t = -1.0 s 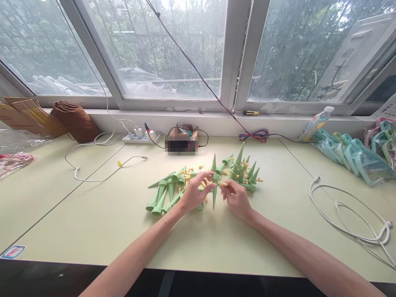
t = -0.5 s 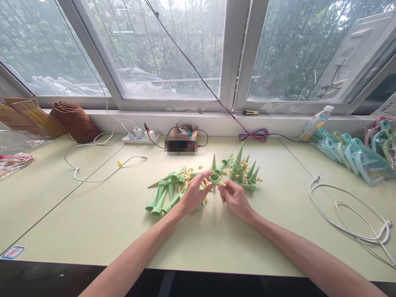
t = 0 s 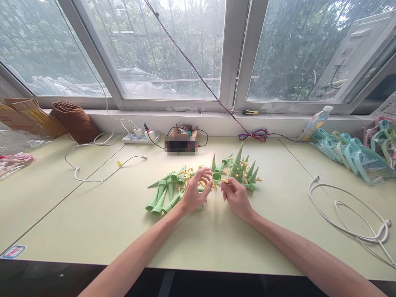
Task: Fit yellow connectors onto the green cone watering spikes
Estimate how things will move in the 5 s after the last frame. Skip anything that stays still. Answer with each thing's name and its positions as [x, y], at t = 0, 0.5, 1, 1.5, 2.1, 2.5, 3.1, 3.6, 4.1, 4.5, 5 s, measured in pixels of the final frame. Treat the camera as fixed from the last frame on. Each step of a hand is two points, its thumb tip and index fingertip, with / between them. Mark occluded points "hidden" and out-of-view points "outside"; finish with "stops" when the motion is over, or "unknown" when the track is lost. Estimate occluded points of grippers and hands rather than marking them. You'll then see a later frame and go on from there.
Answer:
green cone watering spike: [217, 177] [212, 183] [213, 188] [214, 186] [215, 178] [216, 177] [216, 178] [211, 185] [212, 186] [214, 188] [215, 189]
yellow connector valve: [224, 181] [221, 185] [221, 187] [221, 186] [221, 185] [222, 185] [223, 183] [219, 187] [219, 188] [220, 186] [221, 184]
left hand: [212, 182]/[212, 171] [208, 177]/[216, 178] [211, 179]/[215, 181] [212, 183]/[217, 175] [213, 180]/[216, 178] [214, 183]/[218, 181] [208, 176]/[215, 176] [209, 175]/[213, 185] [212, 179]/[214, 184] [214, 180]/[216, 180] [216, 184]/[216, 176]
right hand: [223, 183]/[222, 188] [222, 187]/[220, 192] [221, 188]/[221, 195] [221, 187]/[222, 194] [221, 186]/[223, 193] [221, 187]/[223, 193] [222, 185]/[223, 191] [221, 188]/[220, 195] [220, 188]/[221, 196] [220, 187]/[221, 194] [220, 186]/[221, 192]

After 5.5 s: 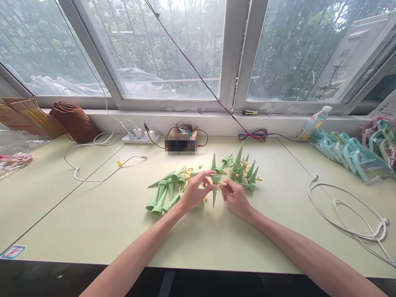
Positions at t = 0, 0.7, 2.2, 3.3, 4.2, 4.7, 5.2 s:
green cone watering spike: [215, 188] [216, 180] [216, 182] [218, 178] stops

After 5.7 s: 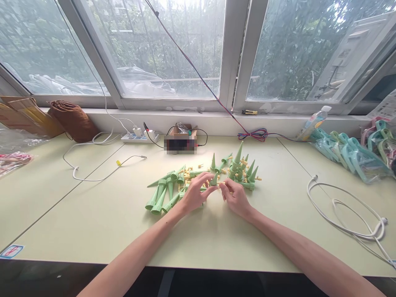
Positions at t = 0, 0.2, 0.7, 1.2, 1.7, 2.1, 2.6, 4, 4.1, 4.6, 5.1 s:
green cone watering spike: [214, 179] [217, 176] [212, 183] [215, 185] [215, 188] [215, 183] [211, 183] [213, 182] [213, 183] [214, 181] [213, 187]
left hand: [217, 186]/[217, 183] [214, 181]/[216, 178] [210, 175]/[214, 180] [214, 180]/[216, 176] [217, 186]/[217, 176] [210, 176]/[212, 172] [208, 172]/[213, 185] [217, 191]/[216, 175] [217, 192]/[217, 176] [205, 175]/[209, 171] [214, 182]/[214, 175]
right hand: [221, 184]/[224, 193] [222, 183]/[223, 190] [220, 185]/[219, 190] [221, 184]/[222, 192] [222, 183]/[224, 191] [222, 183]/[222, 191] [222, 185]/[216, 188] [220, 184]/[223, 194] [220, 184]/[223, 194] [222, 183]/[220, 189] [221, 184]/[217, 187]

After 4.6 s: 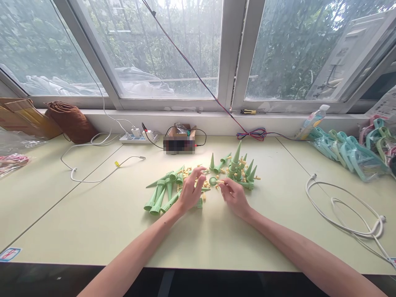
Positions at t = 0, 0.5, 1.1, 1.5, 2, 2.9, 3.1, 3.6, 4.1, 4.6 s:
left hand: [203, 175]/[207, 171] [212, 182]/[213, 175] [217, 191]/[214, 174] [204, 175]/[210, 172] [210, 177]/[213, 177] [216, 188]/[212, 170] [206, 175]/[208, 171] [214, 186]/[215, 178] [213, 185]/[216, 181] [213, 186]/[216, 183]

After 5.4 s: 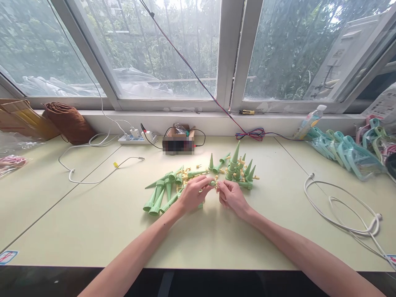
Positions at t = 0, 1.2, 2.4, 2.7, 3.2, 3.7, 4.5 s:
left hand: [213, 185]/[215, 184] [214, 188]/[211, 193] [214, 184]/[212, 189] [215, 183]/[212, 189] [212, 184]/[206, 191] [215, 185]/[209, 192] [215, 186]/[211, 191]
right hand: [218, 181]/[221, 192] [219, 184]/[223, 193] [218, 185]/[217, 182] [219, 184]/[217, 186] [219, 185]/[217, 189] [219, 185]/[219, 193] [219, 180]/[223, 192]

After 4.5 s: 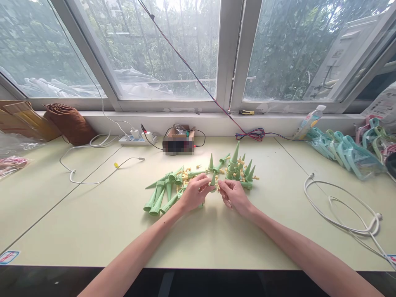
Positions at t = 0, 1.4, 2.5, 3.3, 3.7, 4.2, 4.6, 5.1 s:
left hand: [215, 186]/[211, 191] [216, 188]/[210, 196] [214, 185]/[209, 193] [215, 186]/[216, 192] [214, 186]/[217, 192] [214, 184]/[220, 188] [214, 185]/[217, 194] [214, 186]/[217, 194]
right hand: [219, 180]/[223, 192] [218, 185]/[222, 194] [218, 184]/[220, 188] [219, 188]/[219, 189] [219, 189]/[218, 192] [217, 192]/[216, 193] [217, 193]/[215, 195] [217, 193]/[216, 197]

